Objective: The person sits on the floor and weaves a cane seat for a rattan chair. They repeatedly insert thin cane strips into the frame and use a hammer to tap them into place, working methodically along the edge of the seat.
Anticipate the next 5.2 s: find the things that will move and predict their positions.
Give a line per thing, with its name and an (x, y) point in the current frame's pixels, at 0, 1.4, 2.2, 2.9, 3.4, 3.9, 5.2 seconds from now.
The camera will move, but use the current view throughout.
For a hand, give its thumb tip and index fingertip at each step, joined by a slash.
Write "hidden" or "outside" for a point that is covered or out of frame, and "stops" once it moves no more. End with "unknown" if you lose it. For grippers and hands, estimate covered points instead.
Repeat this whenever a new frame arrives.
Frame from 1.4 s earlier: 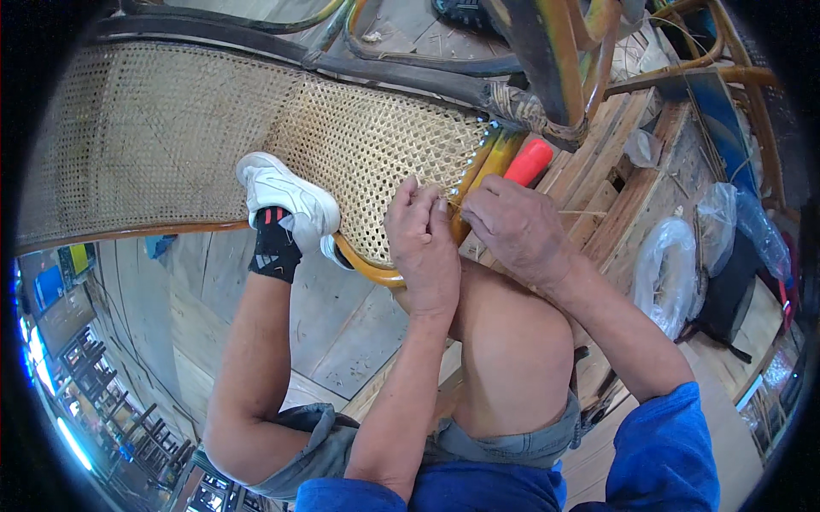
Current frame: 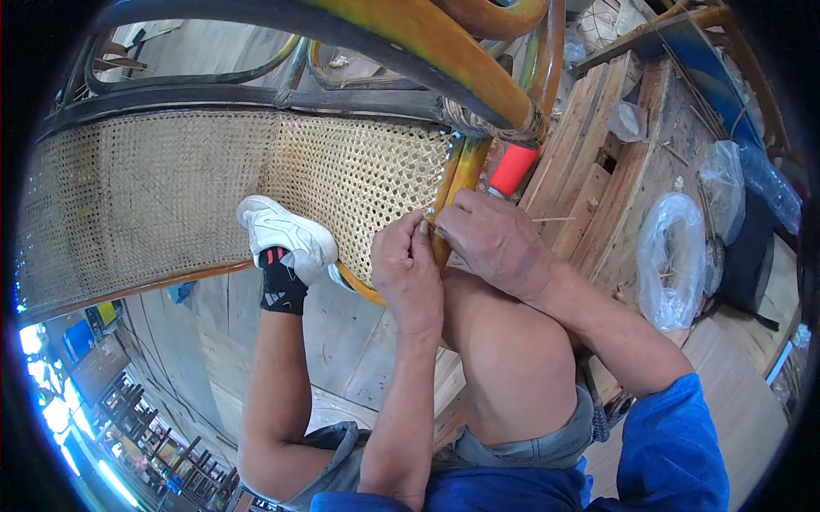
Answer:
dark-handled hammer: hidden hidden (597, 388) (632, 352) (449, 247) (446, 247) (471, 241)
thin cane strip: (438, 221) (439, 227) (439, 178) (461, 164) (456, 155) (449, 156) (434, 154)
left hand: (421, 226)/(416, 217) (423, 235)/(420, 229) (421, 220)/(420, 221) (454, 190)/(455, 176) (456, 183)/(458, 175) (458, 174)/(455, 173) (392, 271)/(380, 263)
right hand: (450, 237)/(451, 227) (455, 246)/(450, 235) (590, 319)/(601, 295) (629, 368)/(626, 342) (486, 275)/(511, 256) (487, 278)/(512, 252) (509, 252)/(540, 236)

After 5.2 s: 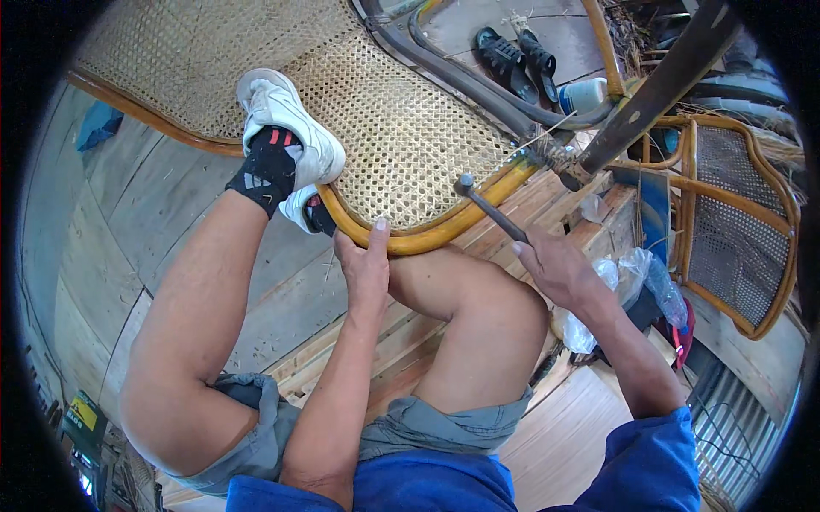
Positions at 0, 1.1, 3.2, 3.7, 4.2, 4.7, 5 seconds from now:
dark-handled hammer: (505, 223) (505, 229) (472, 227) (478, 222) (477, 233) (490, 219) (486, 222)
right hand: (517, 244)/(532, 245) (518, 249)/(531, 255) (492, 251)/(513, 252) (495, 239)/(514, 246) (494, 248)/(518, 252) (501, 241)/(517, 246) (499, 243)/(517, 246)

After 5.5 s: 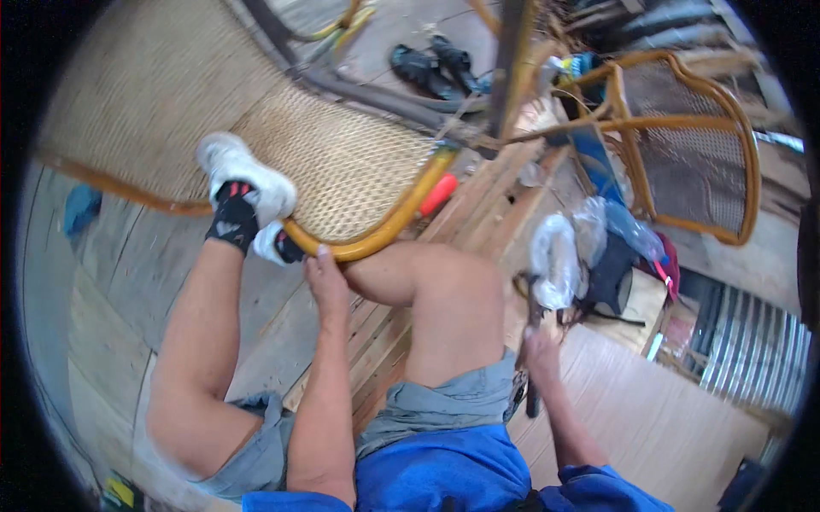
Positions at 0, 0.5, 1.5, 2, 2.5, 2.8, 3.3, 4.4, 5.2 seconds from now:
small nail: hidden hidden (535, 282) (519, 273) (479, 269) (441, 197) (416, 185) (412, 184) hidden
left hand: (321, 248)/(323, 247) (319, 269)/(298, 253) (538, 269)/(535, 267) (493, 268)/(497, 271) (472, 271)/(467, 261) (445, 270)/(440, 259) (446, 266)/(442, 256) (446, 265)/(444, 255) (450, 259)/(444, 250)
right hand: (528, 332)/(530, 342) (559, 289)/(558, 281) (538, 288)/(535, 284) (536, 267)/(525, 264) (489, 257)/(483, 260) (446, 201)/(442, 204) (424, 178)/(418, 177) stops

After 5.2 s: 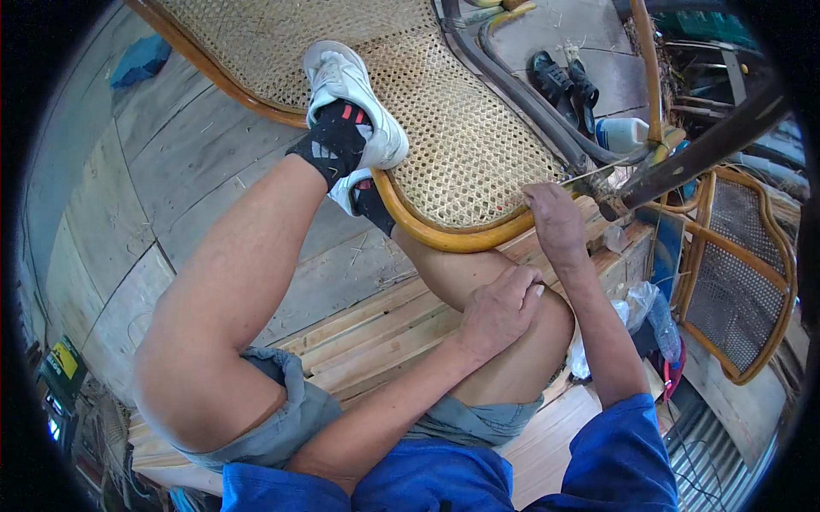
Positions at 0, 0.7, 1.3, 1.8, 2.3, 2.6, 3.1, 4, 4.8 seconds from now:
dark-handled hammer: hidden hidden hidden hidden hidden hidden hidden (509, 395) (582, 385)
left hand: (537, 291)/(533, 279) (541, 285)/(538, 272) (541, 282)/(537, 270) (541, 283)/(538, 271) (541, 281)/(535, 271) (539, 281)/(534, 273) (531, 244)/(526, 236) (512, 202)/(508, 198) (507, 203)/(504, 193)
right hand: (533, 200)/(528, 190) (543, 206)/(533, 193) (545, 205)/(536, 196) (544, 206)/(535, 199) (540, 202)/(531, 198) (543, 201)/(534, 195) (612, 290)/(613, 286) (495, 401)/(499, 397) (600, 371)/(592, 364)

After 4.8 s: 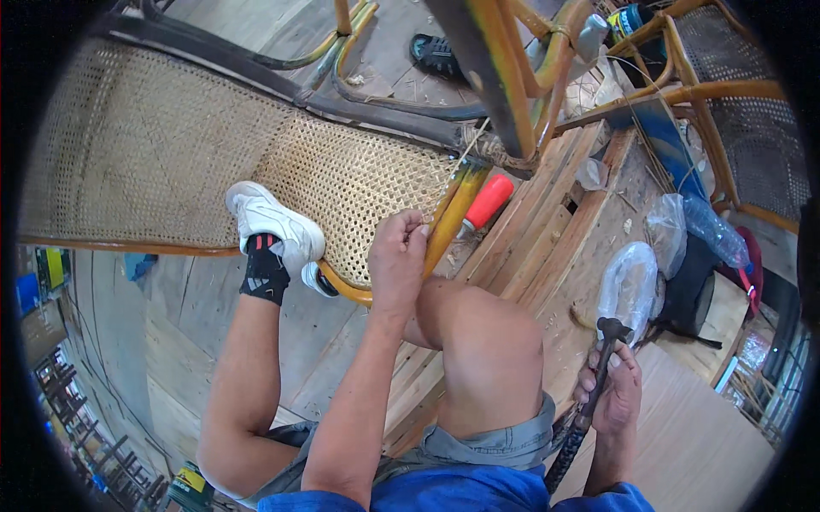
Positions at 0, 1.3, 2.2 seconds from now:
dark-handled hammer: (598, 378) (538, 270) (561, 272)
right hand: (617, 355)/(608, 347) (499, 263)/(493, 234) (507, 250)/(512, 239)

